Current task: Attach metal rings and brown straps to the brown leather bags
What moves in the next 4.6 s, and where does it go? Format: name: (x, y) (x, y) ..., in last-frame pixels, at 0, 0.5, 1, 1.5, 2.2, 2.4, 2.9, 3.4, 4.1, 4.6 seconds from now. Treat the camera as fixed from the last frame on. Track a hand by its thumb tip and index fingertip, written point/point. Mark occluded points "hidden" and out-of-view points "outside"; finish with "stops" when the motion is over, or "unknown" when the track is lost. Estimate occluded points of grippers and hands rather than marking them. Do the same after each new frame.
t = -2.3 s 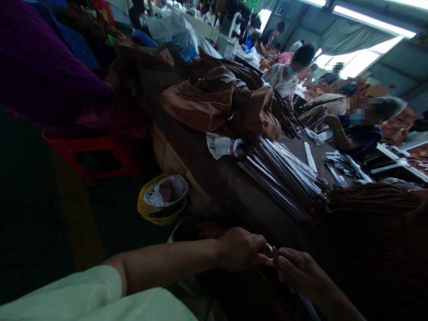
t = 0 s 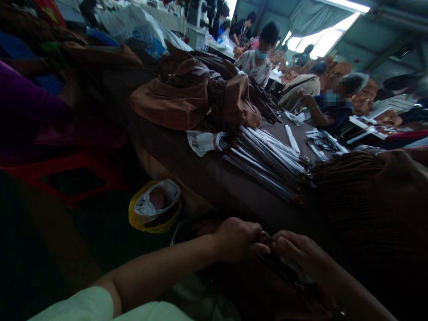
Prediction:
brown leather bag: (257, 281) (261, 291) (286, 305) (278, 297) (290, 305) (283, 298) (294, 310) (291, 311) stops
brown strap in white wrapping: (294, 269) outside (283, 242) (305, 229) (290, 230) (281, 233) (284, 243) (278, 241) (279, 242) (276, 243)
left hand: (270, 255)/(257, 239) (268, 255)/(266, 244) (280, 237)/(281, 209) (271, 209)/(264, 209) (365, 298)/(338, 268) (353, 295)/(319, 268) (351, 304)/(323, 284) (343, 287)/(321, 281) (346, 297)/(326, 288) (338, 296)/(319, 285)
right hand: (273, 238)/(277, 256) (261, 241)/(267, 215) (327, 268)/(307, 238) (345, 268)/(330, 256) (330, 295)/(327, 274) (321, 285)/(320, 270) (323, 287)/(321, 275) (315, 283)/(315, 271) stops

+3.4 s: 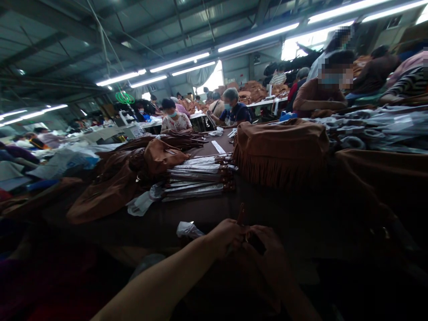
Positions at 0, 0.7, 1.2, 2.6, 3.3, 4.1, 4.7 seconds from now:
brown leather bag: (234, 281) (232, 282) (235, 284) (231, 286) (230, 286) (228, 288) (220, 278)
left hand: (253, 228)/(247, 236) (251, 234)/(247, 238) (250, 238)/(250, 240) (244, 239)/(244, 241) (244, 239)/(243, 243) (248, 245)/(246, 244) (251, 243)/(238, 241)

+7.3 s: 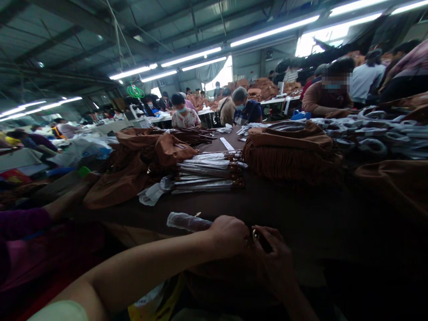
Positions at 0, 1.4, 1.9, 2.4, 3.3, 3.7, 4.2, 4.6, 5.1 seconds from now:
brown leather bag: (227, 276) (233, 279) (236, 284) (233, 279) (232, 287) (233, 280) (232, 272) (227, 267) (224, 272)
left hand: (246, 241)/(244, 243) (246, 239)/(248, 241) (247, 248)/(246, 247) (245, 237)/(242, 240) (246, 247)/(243, 248) (249, 240)/(250, 240) (255, 239)/(253, 238) (253, 240)/(253, 237) (244, 234)/(238, 235)
right hand: (257, 238)/(254, 229) (258, 240)/(256, 228) (258, 241)/(257, 230) (259, 242)/(260, 230) (255, 244)/(255, 230) (258, 242)/(257, 229) (256, 247)/(257, 227) (253, 239)/(253, 233) (247, 234)/(248, 245)

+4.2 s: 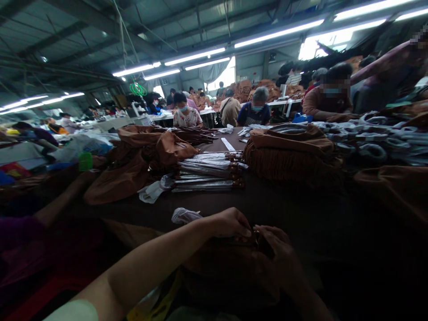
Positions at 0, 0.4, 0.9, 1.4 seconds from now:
brown leather bag: (231, 270) (225, 265) (222, 270) (229, 272)
left hand: (254, 238)/(252, 237) (253, 239)/(252, 237) (243, 233)/(237, 234) (252, 245)/(245, 244)
right hand: (255, 246)/(256, 227) (252, 239)/(252, 232) (246, 233)/(247, 245) (251, 249)/(253, 260)

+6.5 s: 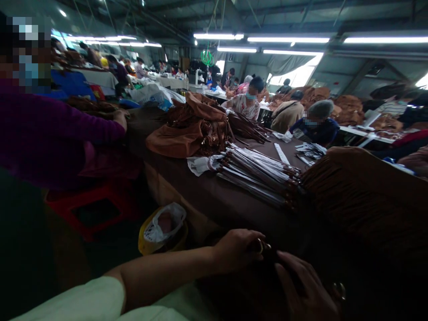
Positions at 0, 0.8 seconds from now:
brown leather bag: (257, 290) (247, 305)
left hand: (263, 261)/(266, 238) (258, 288)/(256, 266)
right hand: (281, 272)/(279, 259) (269, 260)/(261, 265)

